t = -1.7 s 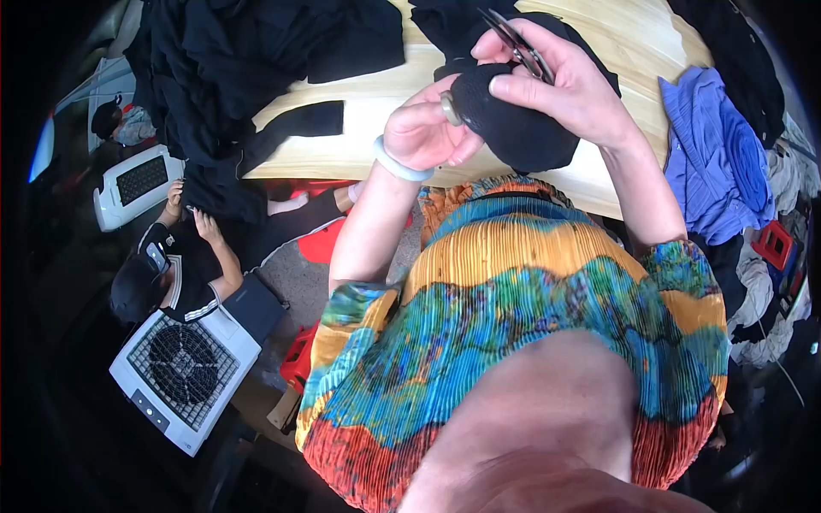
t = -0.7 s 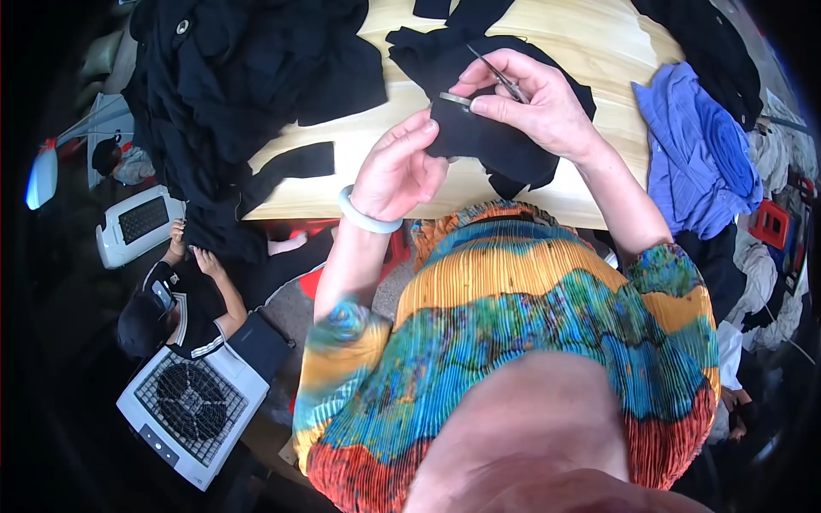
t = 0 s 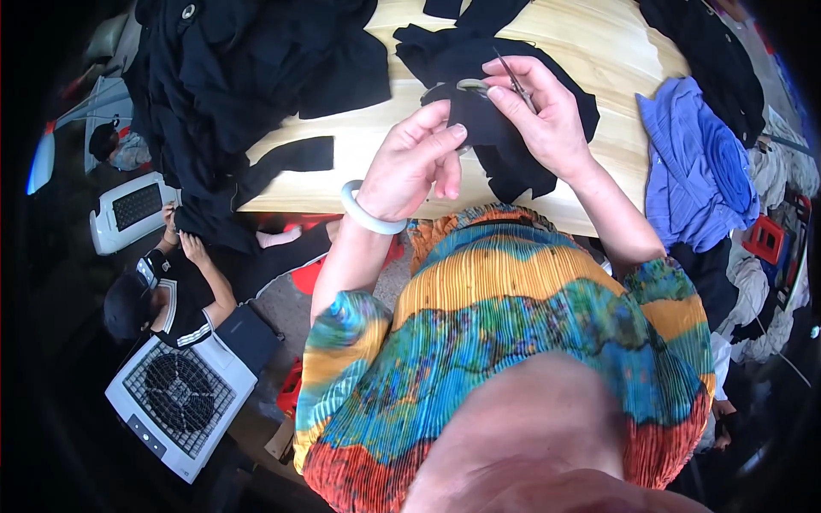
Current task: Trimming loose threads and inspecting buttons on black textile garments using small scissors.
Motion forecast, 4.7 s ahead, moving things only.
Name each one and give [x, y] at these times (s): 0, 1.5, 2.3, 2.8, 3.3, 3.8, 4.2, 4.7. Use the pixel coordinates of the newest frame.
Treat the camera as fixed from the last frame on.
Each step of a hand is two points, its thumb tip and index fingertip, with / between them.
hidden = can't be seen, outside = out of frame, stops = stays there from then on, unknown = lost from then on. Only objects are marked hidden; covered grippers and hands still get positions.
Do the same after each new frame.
small thread snips: [516, 82] [530, 56] [509, 100] [498, 99] [483, 102] [474, 119] [475, 126] [465, 115]
black buttoned cardigan: [500, 109] [501, 133] [502, 113] [502, 108] [506, 106] stops
left hand: [461, 127]/[472, 113] [443, 147]/[463, 119] [444, 117]/[453, 114] [441, 119]/[439, 106] [456, 119]/[449, 109] [441, 107]/[445, 104] [444, 105]/[449, 107] [437, 110]/[441, 111]
right hand: [493, 91]/[490, 67] [503, 75]/[505, 52] [482, 117]/[481, 89] [473, 123]/[476, 106] [456, 120]/[461, 104] [484, 120]/[474, 123] [483, 117]/[469, 134] [472, 117]/[467, 126]

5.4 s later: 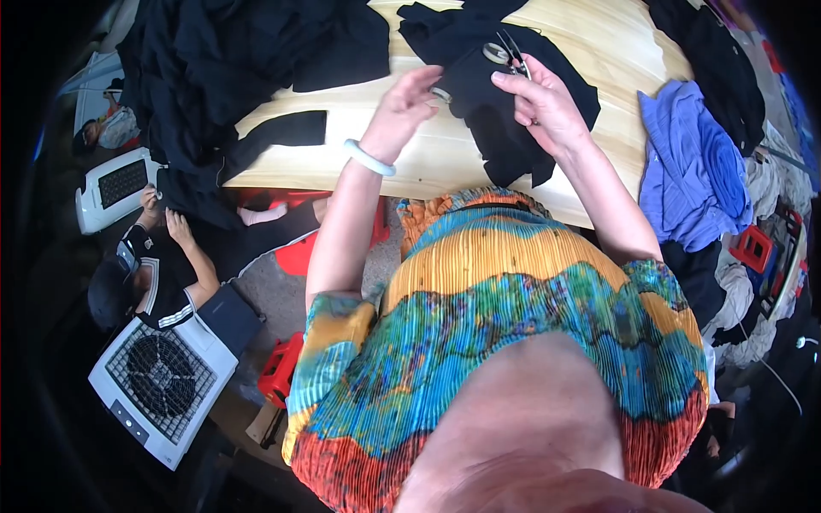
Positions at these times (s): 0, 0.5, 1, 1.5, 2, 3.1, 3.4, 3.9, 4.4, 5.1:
small thread snips: [516, 58] [549, 53] [498, 69] [501, 70] [500, 71] [481, 97] [529, 96] [520, 61] [487, 59] [430, 59]
black buttoned cardigan: [503, 92] [502, 91] [503, 92] [506, 91] [506, 92] [509, 82] [504, 89] [486, 104] [490, 103] [504, 104]
left hand: [432, 102]/[437, 72] [441, 103]/[457, 87] [441, 91]/[427, 66] [468, 102]/[466, 89] [460, 94]/[464, 100] [461, 91]/[467, 93] [404, 108]/[409, 109] [374, 160]/[378, 167] [422, 185]/[422, 183] [430, 130]/[402, 116]
right hand: [498, 76]/[500, 61] [523, 63]/[539, 38] [489, 95]/[474, 71] [492, 96]/[483, 74] [498, 97]/[480, 74] [494, 95]/[480, 110] [532, 97]/[520, 101] [512, 64]/[519, 54] [446, 75]/[432, 55] [418, 69]/[415, 67]

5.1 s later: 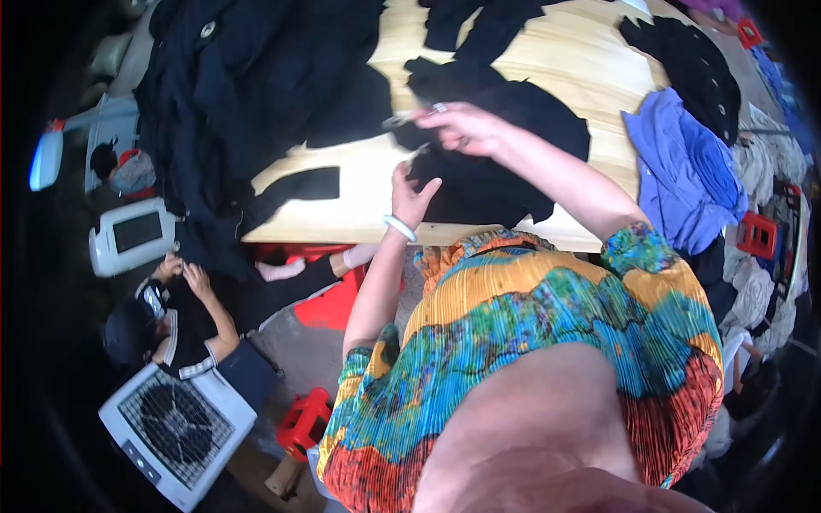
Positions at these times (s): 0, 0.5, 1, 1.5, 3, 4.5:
small thread snips: [431, 112] [419, 100] [782, 180] hidden hidden [605, 224]
black buttoned cardigan: [500, 147] [485, 110] [629, 51] [574, 85] stops
black buttoned cardigan: hidden hidden [252, 70] [258, 41] outside [425, 116]
left hand: [436, 179]/[409, 168] [481, 143]/[486, 129] [570, 12]/outside [228, 30]/[213, 28] unknown
right hand: [421, 122]/[418, 120] [463, 207]/[330, 170] unknown

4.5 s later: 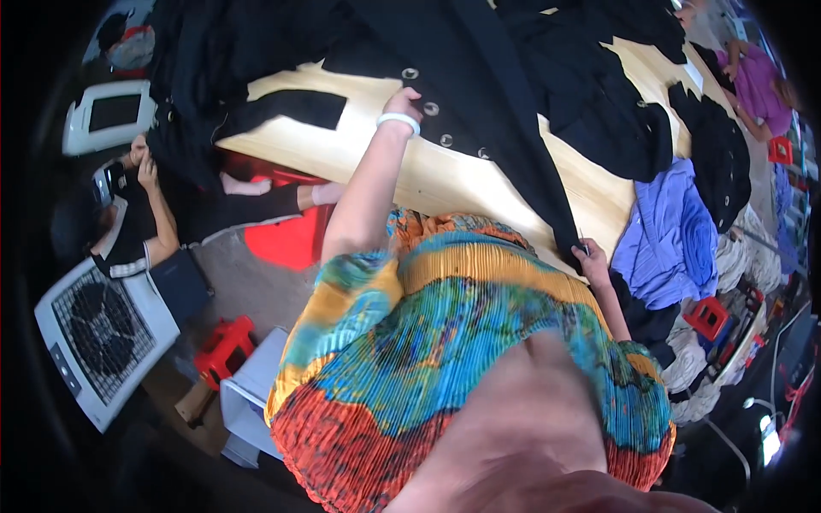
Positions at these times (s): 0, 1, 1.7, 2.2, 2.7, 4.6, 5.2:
small thread snips: [584, 249] [567, 128] [521, 42] [587, 121] [633, 189] hidden [577, 173]
black buttoned cardigan: [462, 77] [516, 90] [492, 108] [515, 158] [552, 164] [531, 193] [531, 193]
left hand: [421, 93]/[427, 85] [511, 177]/[518, 161] [491, 224]/[495, 219] [446, 121]/[453, 108] [541, 31]/[549, 18] [495, 317]/[529, 285] [514, 335]/[547, 309]
right hand: [573, 247]/[578, 241] [556, 128]/[553, 124] [495, 48]/[494, 31] [579, 138]/[593, 129] [625, 192]/[618, 185] [717, 195]/[716, 163] [567, 174]/[563, 161]

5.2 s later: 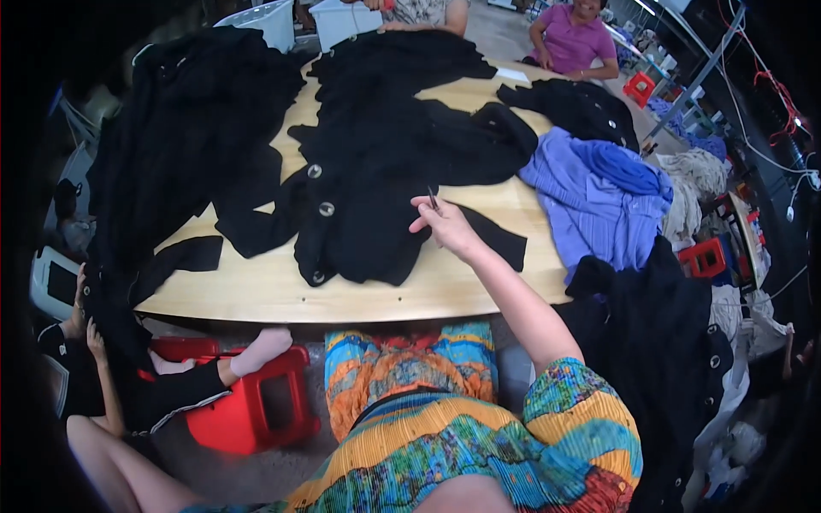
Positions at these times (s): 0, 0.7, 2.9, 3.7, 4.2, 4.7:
small thread snips: [434, 201] [493, 116] [417, 210] [451, 210] [451, 203] [460, 182]
black buttoned cardigan: [366, 212] [366, 212] [362, 235] [378, 224] [381, 239] [396, 242]
left hand: [207, 192]/[237, 118] [207, 356]/[201, 277] unknown
right hand: [422, 206]/[416, 204] [469, 112]/[446, 102] [381, 235]/[387, 194] [411, 230]/[410, 211] [420, 216]/[423, 203] [430, 197]/[428, 184]

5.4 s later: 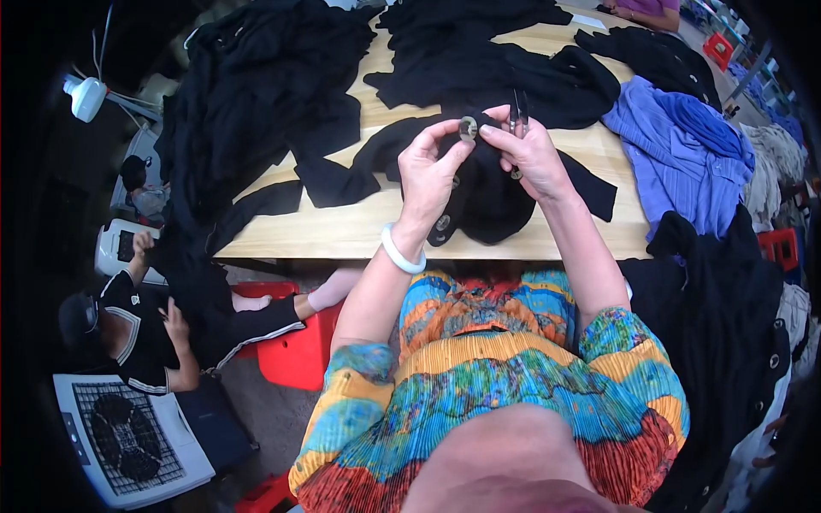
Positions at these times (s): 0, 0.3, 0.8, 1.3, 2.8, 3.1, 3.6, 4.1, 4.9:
small thread snips: [518, 115] [521, 116] [517, 117] [521, 125] [533, 131] [530, 134] [506, 162] [510, 165] [531, 144]
black buttoned cardigan: [477, 180] [476, 181] [476, 177] [473, 180] [492, 189] stops
left hand: [472, 143]/[463, 124] [456, 134]/[456, 125] [452, 135]/[455, 132] [453, 133]/[454, 128] [474, 145]/[469, 148] [481, 144]/[479, 151] [486, 135]/[489, 141] [495, 146]/[496, 149] [481, 107]/[486, 116]
right hand: [485, 128]/[480, 120] [489, 129]/[483, 118] [488, 128]/[480, 119] [494, 133]/[490, 113] [509, 141]/[500, 125] [513, 135]/[511, 122] [516, 163]/[501, 173] [517, 158]/[504, 167] [509, 152]/[519, 118]

